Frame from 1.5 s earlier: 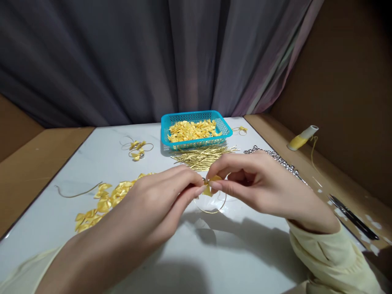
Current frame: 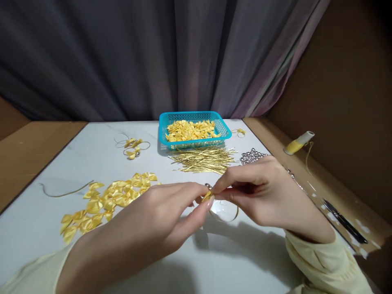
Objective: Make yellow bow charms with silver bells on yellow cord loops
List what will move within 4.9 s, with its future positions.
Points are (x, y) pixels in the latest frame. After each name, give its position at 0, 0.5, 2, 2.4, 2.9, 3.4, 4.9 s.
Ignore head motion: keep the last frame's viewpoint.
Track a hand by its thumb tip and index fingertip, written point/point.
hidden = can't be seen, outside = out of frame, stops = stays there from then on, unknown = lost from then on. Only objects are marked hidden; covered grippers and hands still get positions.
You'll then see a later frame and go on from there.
yellow bow charm with silver bell, cord loop and thread: (209, 196) (214, 195) (215, 173) (213, 173) (213, 174) (214, 190) (218, 184)
left hand: (196, 206)/(208, 203) (201, 202)/(209, 206) (217, 170)/(217, 185) (215, 168)/(219, 181) (209, 175)/(208, 190) (210, 190)/(204, 205) (222, 184)/(215, 200)
right hand: (225, 191)/(217, 202) (214, 199)/(222, 186) (212, 181)/(222, 183) (212, 180)/(220, 184) (222, 174)/(222, 166) (220, 190)/(221, 191) (231, 190)/(213, 198)

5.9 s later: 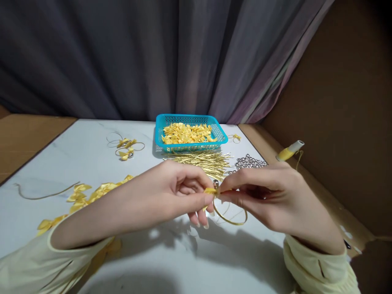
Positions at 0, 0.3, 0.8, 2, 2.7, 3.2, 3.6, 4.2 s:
yellow bow charm with silver bell, cord loop and thread: (215, 194) (213, 194) (213, 196) (214, 197) (213, 198) (211, 198) (213, 203) (216, 209)
left hand: (216, 201)/(217, 210) (220, 201)/(218, 208) (219, 201)/(217, 208) (217, 202)/(220, 210) (215, 203)/(219, 213) (219, 207)/(222, 211) (212, 209)/(220, 218) (218, 220)/(215, 229)
right hand: (225, 194)/(223, 201) (225, 194)/(219, 198) (223, 194)/(213, 198) (225, 195)/(216, 201) (222, 198)/(222, 203) (220, 197)/(218, 203) (216, 204)/(220, 199) (218, 216)/(222, 206)

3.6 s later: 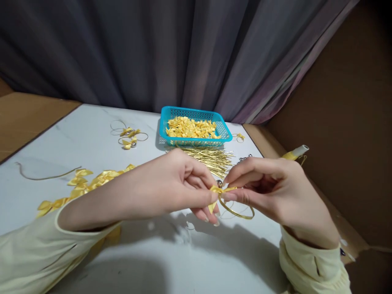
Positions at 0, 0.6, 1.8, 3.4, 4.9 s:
left hand: (218, 201)/(225, 210) (223, 212)/(218, 221) (214, 204)/(214, 215) (221, 198)/(221, 209) (211, 199)/(210, 209)
right hand: (222, 196)/(226, 192) (222, 208)/(227, 199) (221, 205)/(231, 192) (236, 186)/(234, 187) unknown

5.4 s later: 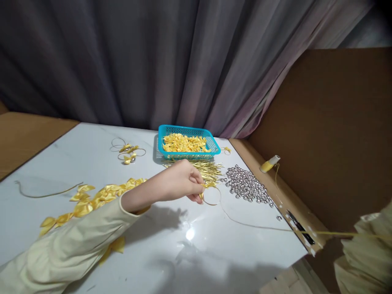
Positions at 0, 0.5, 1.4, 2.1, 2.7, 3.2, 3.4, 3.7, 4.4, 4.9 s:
yellow bow charm with silver bell, cord loop and thread: (208, 189) (204, 187) (219, 192) (224, 191) (228, 187) stops
left hand: (204, 193)/(205, 197) (201, 192)/(202, 195) (219, 201)/(220, 199) (229, 195)/(224, 198) (230, 191)/(228, 199) (232, 191)/(232, 197) (231, 192)/(229, 197) (230, 193)/(230, 195) (231, 191)/(232, 195) (233, 197)/(234, 197)

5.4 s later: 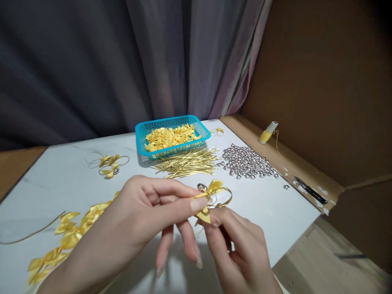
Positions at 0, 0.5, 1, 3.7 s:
yellow bow charm with silver bell, cord loop and thread: (209, 196) (211, 196) (211, 197) (203, 186)
left hand: (220, 209)/(224, 210) (215, 203)/(221, 214) (210, 206)/(220, 208) unknown
right hand: (210, 224)/(200, 233) (212, 222)/(197, 222) (211, 218)/(199, 220) (220, 225)/(212, 218)

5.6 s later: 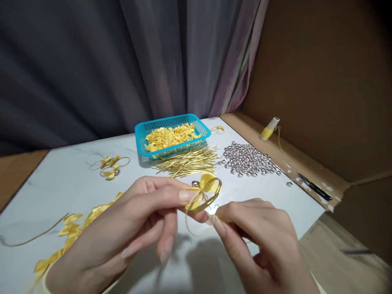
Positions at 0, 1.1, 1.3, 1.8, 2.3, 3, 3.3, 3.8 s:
yellow bow charm with silver bell, cord loop and thread: (203, 193) (204, 195) (204, 195) (203, 199) (202, 200) (206, 206) (204, 203) (207, 206)
right hand: (216, 223)/(227, 244) (225, 220)/(229, 242) (223, 219)/(214, 232) (218, 218)/(209, 229) (213, 216)/(204, 231) (215, 219)/(211, 238) (208, 215)/(202, 228) (209, 218)/(202, 231)

